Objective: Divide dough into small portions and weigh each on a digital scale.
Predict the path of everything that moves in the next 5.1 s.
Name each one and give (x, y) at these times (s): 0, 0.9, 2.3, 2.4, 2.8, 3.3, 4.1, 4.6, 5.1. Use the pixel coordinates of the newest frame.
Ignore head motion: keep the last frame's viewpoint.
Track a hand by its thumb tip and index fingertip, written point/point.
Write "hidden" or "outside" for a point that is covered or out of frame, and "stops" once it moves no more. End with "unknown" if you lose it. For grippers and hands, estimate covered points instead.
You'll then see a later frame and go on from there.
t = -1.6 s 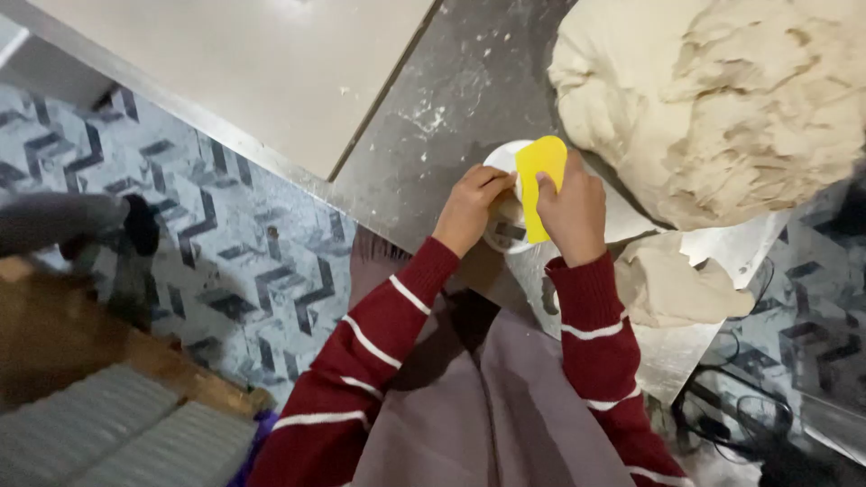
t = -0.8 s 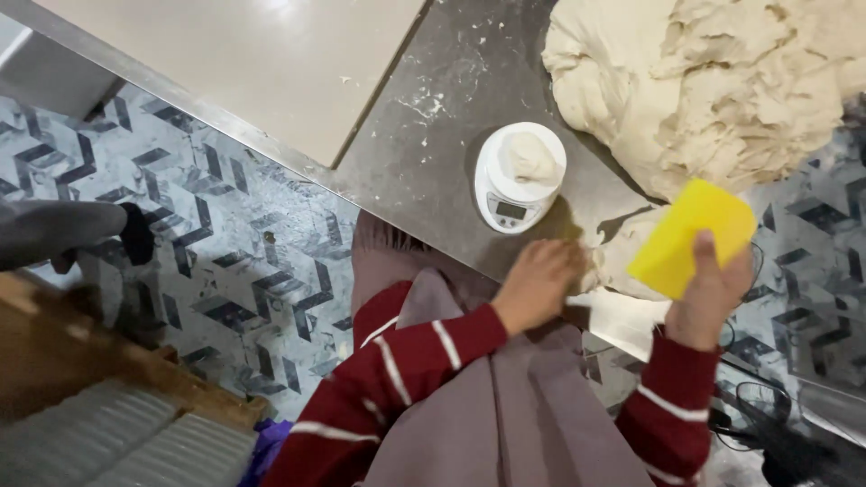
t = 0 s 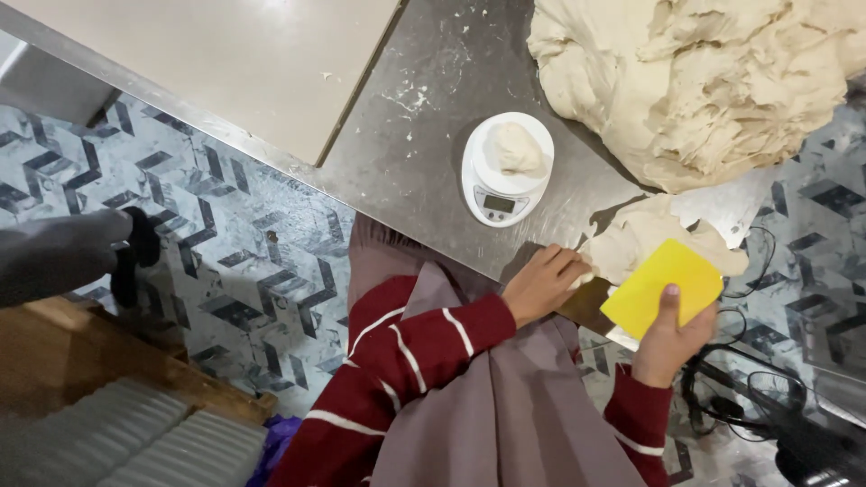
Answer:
yellow plastic dough scraper: (662, 288) (596, 191) (488, 119) (518, 146) (655, 266) (635, 276) (634, 273) (585, 283) (546, 234)
small dough ball: (582, 272) (594, 258) (550, 261) (547, 261) (547, 261) (583, 272) (563, 261) (554, 258) (569, 262)
left hand: (573, 286)/(589, 266) (558, 306)/(570, 269) (490, 199)/(483, 180) (488, 211)/(482, 197) (575, 297)/(585, 242) (574, 287)/(597, 247) (505, 152)/(488, 122) (550, 290)/(547, 270) (527, 277)/(532, 259)
right hand: (673, 285)/(686, 278) (594, 209)/(604, 207) (491, 136)/(506, 121) (517, 139)/(529, 122) (666, 263)/(682, 245) (648, 272)/(662, 261) (644, 268)/(659, 261) (586, 279)/(607, 282) (546, 249)/(560, 249)

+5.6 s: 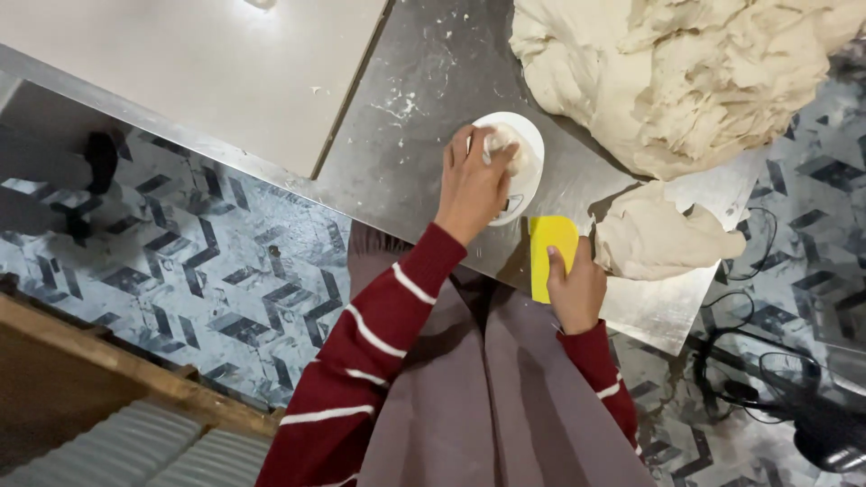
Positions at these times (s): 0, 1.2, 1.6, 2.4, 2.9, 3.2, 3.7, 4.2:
yellow plastic dough scraper: (552, 254) (622, 273) (623, 274) (667, 306) (634, 284) (636, 276) (666, 281) (694, 306)
small dough ball: (505, 147) (514, 150) (449, 101) (294, 76) stops
small dough ball: (566, 256) (566, 256) (566, 256) (566, 256) (526, 232) (516, 147) stops
left hand: (502, 167)/(507, 147) (529, 168)/(516, 149) (420, 83)/(448, 75) (597, 292)/(606, 238) (523, 213)/(531, 220) (522, 151)/(513, 115) (571, 224)/(584, 198) (617, 270)/(648, 252)
right hand: (553, 248)/(573, 246) (630, 267)/(643, 260) (632, 265)/(643, 258) (677, 301)/(682, 288) (650, 275)/(656, 265) (649, 271)/(655, 259) (683, 278)/(686, 260) (711, 307)/(717, 294)

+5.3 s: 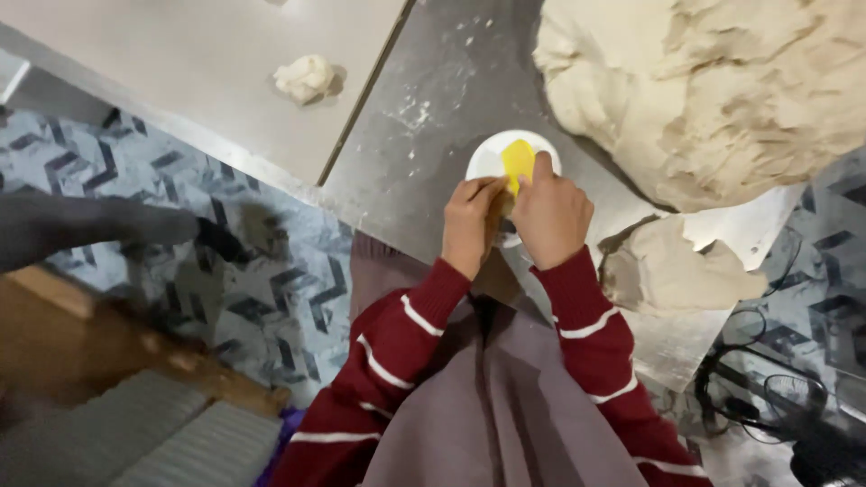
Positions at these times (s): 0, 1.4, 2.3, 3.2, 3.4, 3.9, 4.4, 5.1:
yellow plastic dough scraper: (518, 162) (688, 321) (542, 187) (525, 180) (488, 140) (739, 313) (685, 322) (688, 322)
flat slab of dough: (674, 268) (674, 268) (674, 268) (674, 268) (674, 268) (674, 268) (679, 270) (690, 275)
left hand: (497, 198)/(500, 179) (574, 315)/(590, 302) (505, 208)/(512, 184) (498, 225)/(492, 216) (482, 214)/(478, 208) (618, 313)/(607, 264) (626, 324)/(650, 257) (604, 279)/(624, 246)
right hand: (520, 180)/(538, 163) (707, 319)/(716, 297) (556, 203)/(562, 189) (532, 187)/(550, 170) (497, 158)/(511, 141) (750, 313)/(774, 292) (701, 321)/(714, 303) (708, 321)/(712, 304)

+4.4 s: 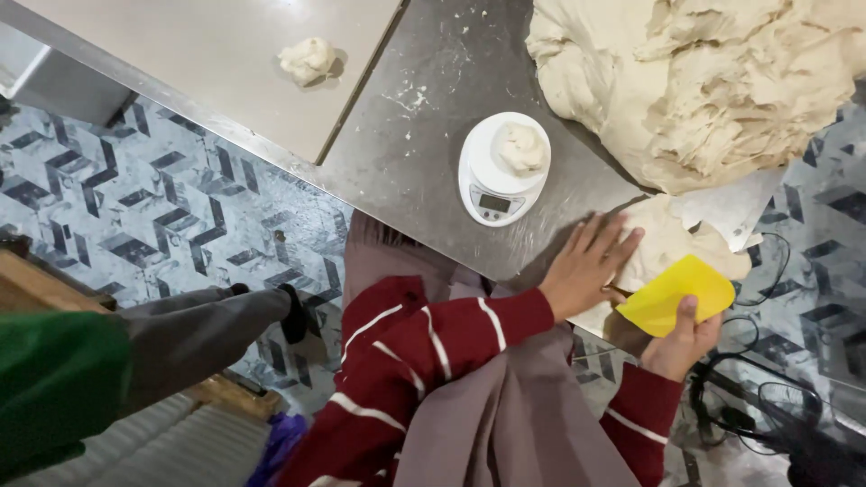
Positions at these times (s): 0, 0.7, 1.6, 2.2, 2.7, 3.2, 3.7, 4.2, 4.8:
yellow plastic dough scraper: (675, 296) (678, 297) (602, 256) (609, 260) (607, 260) (639, 293) (716, 345) (652, 302) (587, 236)
flat slab of dough: (668, 246) (679, 247) (679, 247) (679, 247) (679, 247) (679, 247) (689, 254) (669, 254) (660, 252)
small dough ball: (518, 147) (518, 147) (518, 147) (530, 154) (475, 102) (287, 115) stops
left hand: (618, 298)/(640, 230) (596, 247)/(614, 212) (571, 283)/(585, 272) (538, 172)/(545, 141) (464, 103)/(462, 92) (344, 129)/(272, 82) (673, 291)/(697, 245) (580, 296)/(615, 278) (520, 279)/(532, 263)
right hand: (690, 294)/(702, 278) (697, 295)/(701, 280) (607, 269)/(623, 256) (610, 254)/(633, 249) (610, 252)/(632, 246) (658, 281)/(666, 271) (740, 346)/(749, 336) (660, 298)/(674, 303) (593, 237)/(615, 236)

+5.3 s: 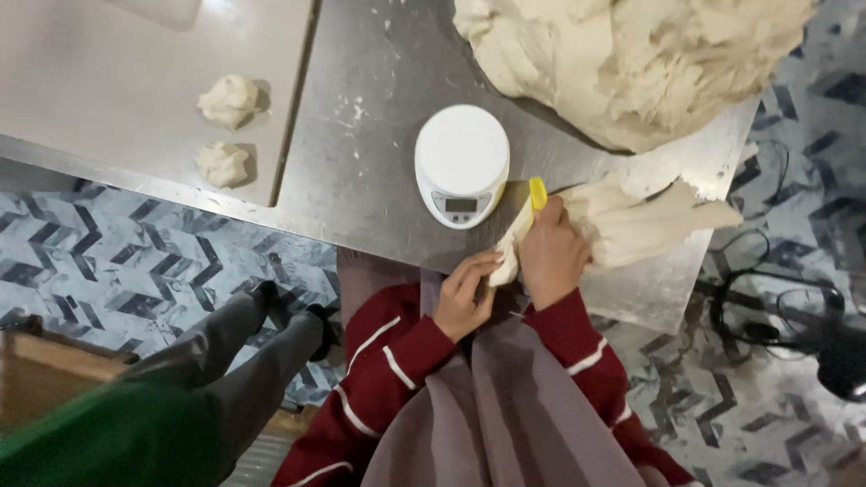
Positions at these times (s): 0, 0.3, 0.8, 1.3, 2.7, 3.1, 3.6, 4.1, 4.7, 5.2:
yellow plastic dough scraper: (537, 195) (549, 171) (544, 195) (455, 108) (635, 273) (708, 256) (659, 249) (598, 243) (584, 221) (564, 191)
small dough ball: (510, 252) (458, 204) (456, 162) stops
left hand: (490, 279)/(497, 265) (440, 219)/(429, 190) (455, 193)/(426, 131) (448, 184)/(447, 134) (517, 121)/(520, 86) (599, 252)/(630, 213) (547, 260)/(549, 245) (468, 220)/(462, 199) (554, 222)/(563, 209) (519, 233)/(529, 215)
right hand: (540, 209)/(553, 205) (546, 187)/(564, 182) (543, 193)/(568, 180) (459, 133)/(472, 119) (644, 264)/(652, 247) (724, 251)/(735, 235) (671, 244)/(683, 230) (605, 239)/(624, 223) (585, 215)/(608, 213) (562, 191)/(587, 190)

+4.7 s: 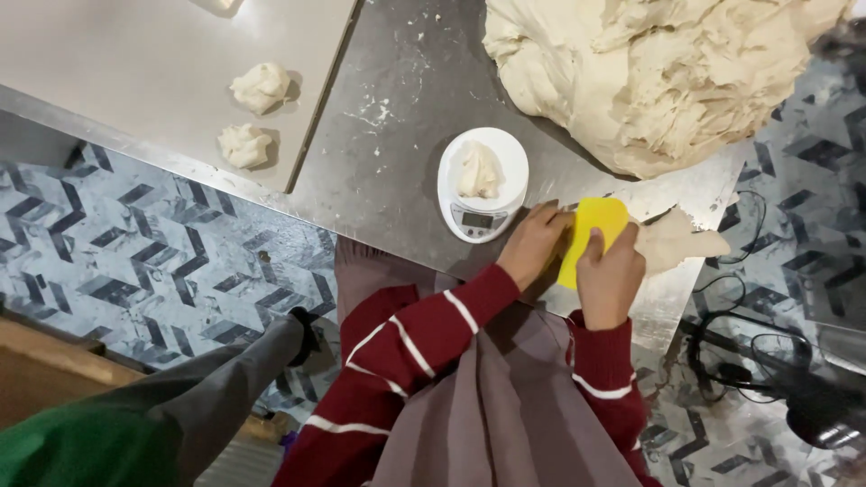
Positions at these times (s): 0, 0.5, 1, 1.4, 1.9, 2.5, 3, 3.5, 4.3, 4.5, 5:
yellow plastic dough scraper: (593, 237) (575, 208) (568, 250) (578, 274) (585, 281) (591, 280) (590, 279) (595, 275) (623, 337) (646, 354) (645, 302)
flat slab of dough: (659, 241) (659, 241) (659, 241) (659, 241) (659, 241) (659, 241) (659, 241) (659, 241) (659, 241) (643, 250) (652, 244)
small dough ball: (478, 170) (478, 170) (478, 170) (478, 170) (478, 170) (478, 170) (489, 166) (395, 97) (195, 93) stops
left hand: (563, 237)/(572, 225) (531, 242)/(544, 225) (487, 197)/(471, 142) (412, 213)/(395, 172) (364, 190)/(358, 164) (421, 131)/(420, 96) (505, 188)/(508, 161) (346, 90)/(377, 63) (381, 110)/(316, 68) (626, 306)/(693, 235) (584, 284)/(590, 265)
right hand: (595, 232)/(617, 232) (573, 208)/(597, 209) (569, 245)/(602, 229) (583, 264)/(599, 252) (590, 271)/(590, 253) (596, 270)/(595, 252) (597, 269)/(596, 248) (602, 264)/(601, 245) (632, 325)/(617, 307) (659, 344)/(643, 324) (656, 288)/(650, 273)

